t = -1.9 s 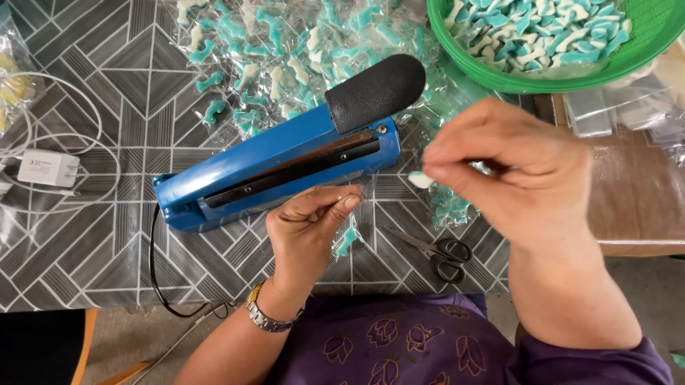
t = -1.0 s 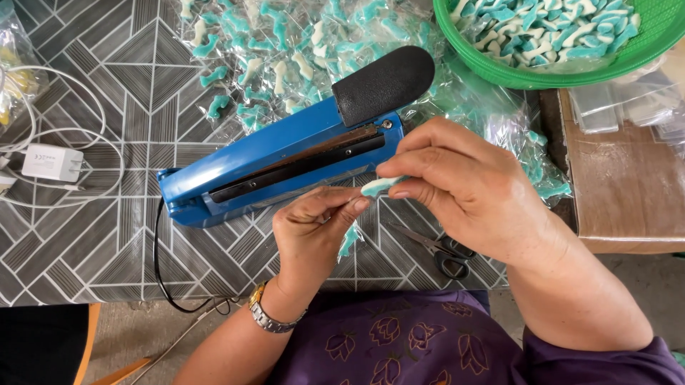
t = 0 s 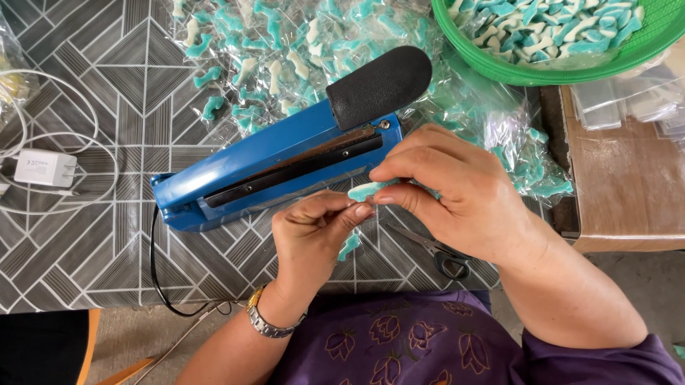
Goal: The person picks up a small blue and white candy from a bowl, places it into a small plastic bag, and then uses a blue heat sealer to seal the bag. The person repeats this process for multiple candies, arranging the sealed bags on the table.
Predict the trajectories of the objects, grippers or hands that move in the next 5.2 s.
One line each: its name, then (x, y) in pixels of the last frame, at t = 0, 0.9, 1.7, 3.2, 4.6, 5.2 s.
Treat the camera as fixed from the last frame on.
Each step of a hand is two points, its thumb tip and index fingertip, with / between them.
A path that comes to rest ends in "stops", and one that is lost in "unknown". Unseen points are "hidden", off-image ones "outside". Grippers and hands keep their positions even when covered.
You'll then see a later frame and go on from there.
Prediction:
blue and white candy: (367, 190) (372, 188) (357, 202) (322, 204) (322, 177) (312, 179)
clear plastic strip bag with candies: (352, 232) (355, 228) (350, 227) (333, 220) (333, 207) (331, 210)
left hand: (368, 214)/(362, 208) (357, 206)/(368, 186) (347, 200)/(353, 176) (305, 190)/(315, 192) (316, 195)/(303, 154) (323, 207)/(293, 157)
right hand: (380, 194)/(377, 175) (373, 195)/(373, 172) (355, 214)/(351, 200) (336, 171)/(352, 164) (315, 203)/(314, 149) (318, 188)/(305, 161)

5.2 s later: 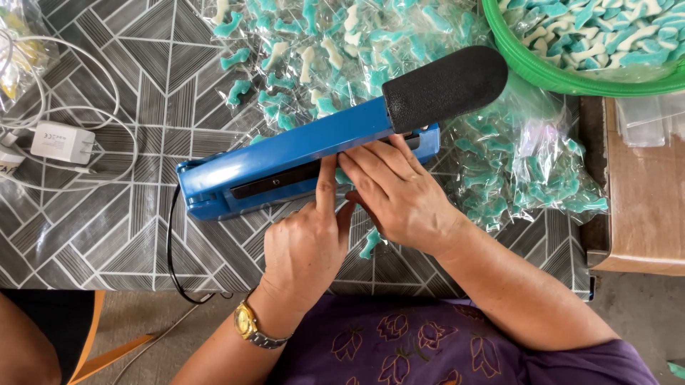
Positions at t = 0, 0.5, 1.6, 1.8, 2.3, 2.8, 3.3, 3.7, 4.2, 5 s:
left hand: (351, 206)/(326, 152) (359, 221)/(346, 176) (353, 215)/(330, 170) (347, 212)/(327, 168) (350, 217)/(327, 169) (354, 215)/(325, 166) (347, 209)/(325, 165) (344, 206)/(325, 165) (358, 202)/(327, 164) (366, 206)/(328, 162)
right hand: (350, 187)/(339, 158) (358, 176)/(330, 153) (350, 177)/(334, 150) (350, 176)/(335, 149) (439, 108)/(417, 76) (379, 69)/(397, 19) (388, 65)/(396, 21) (388, 70)/(392, 31) (389, 67)/(393, 29) (386, 61)/(391, 28)

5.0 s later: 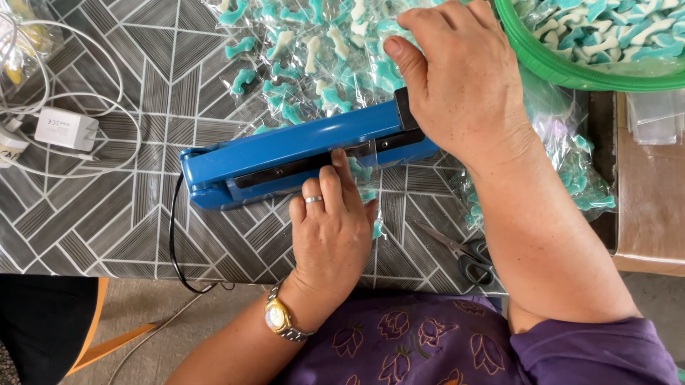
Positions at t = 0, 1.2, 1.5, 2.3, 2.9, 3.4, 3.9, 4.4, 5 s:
clear plastic strip bag with candies: (368, 195) (369, 188) (367, 206) (368, 204) (370, 211) (367, 210) (369, 203) (368, 201) (368, 213)
left hand: (372, 199)/(334, 154) (366, 222)/(371, 197) (369, 224)/(370, 198) (366, 226)/(364, 178) (372, 268)/(387, 251) (369, 282)/(391, 261) (372, 279)/(392, 235) (369, 273)/(387, 214) (366, 264)/(386, 207)
right hand: (397, 51)/(402, 17) (398, 58)/(397, 27) (398, 59)/(397, 28) (397, 58)/(395, 29) (391, 66)/(392, 63) (392, 62)/(401, 77) (394, 61)/(407, 92) stops

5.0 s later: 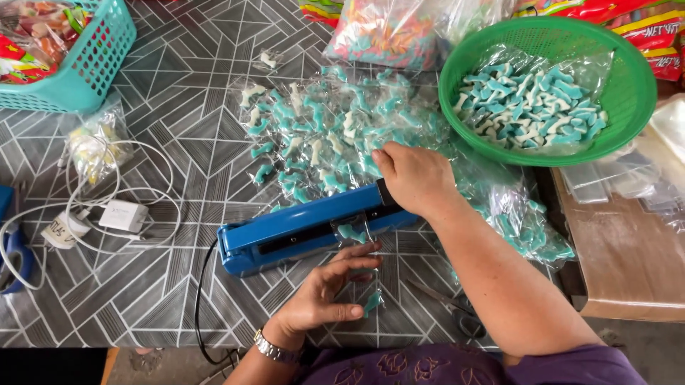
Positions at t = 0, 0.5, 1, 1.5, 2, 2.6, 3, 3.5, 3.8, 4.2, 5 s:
blue and white candy: (352, 233) (351, 231) (351, 233) (350, 231) (340, 233) (350, 232) (354, 247) (542, 237) hidden hidden hidden
clear plastic strip bag with candies: (365, 266) (362, 263) (360, 266) (357, 271) (355, 273) (358, 264) (360, 270) (501, 261) hidden hidden hidden
left hand: (366, 309)/(379, 262) (364, 307)/(370, 270) (370, 314)/(370, 250) (366, 311)/(366, 265) (363, 309)/(365, 263) (362, 304)/(369, 262) (369, 305)/(374, 262) (438, 337)/(458, 323) (428, 325)/(445, 309) (418, 315)/(435, 300) (426, 264)/(429, 243)
right hand: (377, 153)/(388, 172) (379, 149)/(394, 164) (372, 238)/(384, 195) (334, 269)/(340, 208) (335, 267)/(327, 214) (364, 205)/(370, 209) (368, 247)/(362, 240) (565, 207)/(586, 189) unknown

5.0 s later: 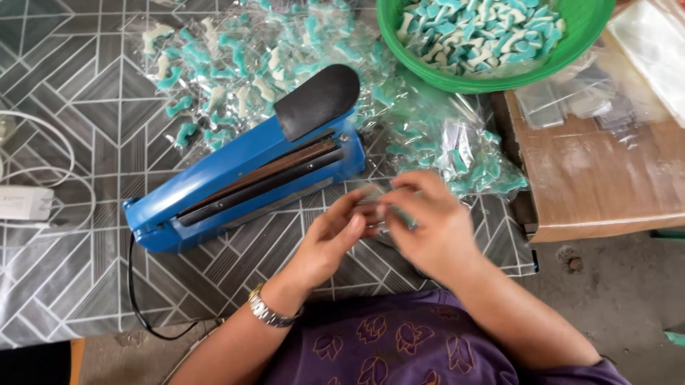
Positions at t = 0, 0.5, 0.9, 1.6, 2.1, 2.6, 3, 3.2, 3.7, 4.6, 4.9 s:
small clear bag with one candy: (374, 203) (324, 178) (291, 189) (283, 186) (273, 186) (286, 179) stops
left hand: (364, 217)/(371, 193) (347, 224)/(343, 218) (300, 209)/(293, 197) (277, 196)/(291, 204) (277, 195)/(291, 201) (279, 194)/(298, 201) (278, 192)/(297, 199) (278, 193)/(296, 199) (282, 195)/(297, 203) (281, 191)/(305, 201) (280, 191)/(304, 202)
right hand: (385, 203)/(381, 201) (346, 184)/(358, 163) (299, 182)/(313, 156) (278, 225)/(275, 160) (268, 237)/(258, 179) unknown

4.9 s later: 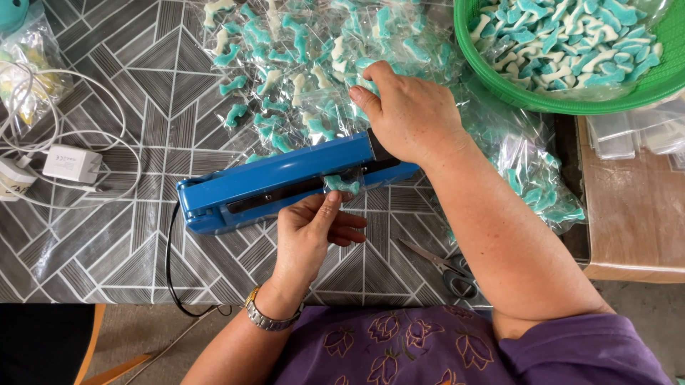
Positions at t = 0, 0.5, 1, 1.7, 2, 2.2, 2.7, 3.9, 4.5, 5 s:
right hand: (356, 98)/(365, 73) (355, 85)/(372, 72) (390, 196)/(401, 111) (327, 231)/(331, 169) (323, 228)/(325, 173) (352, 167)/(361, 157) (357, 156)/(373, 165) (321, 54)/outside (350, 93)/(362, 49) (353, 92)/(366, 50)

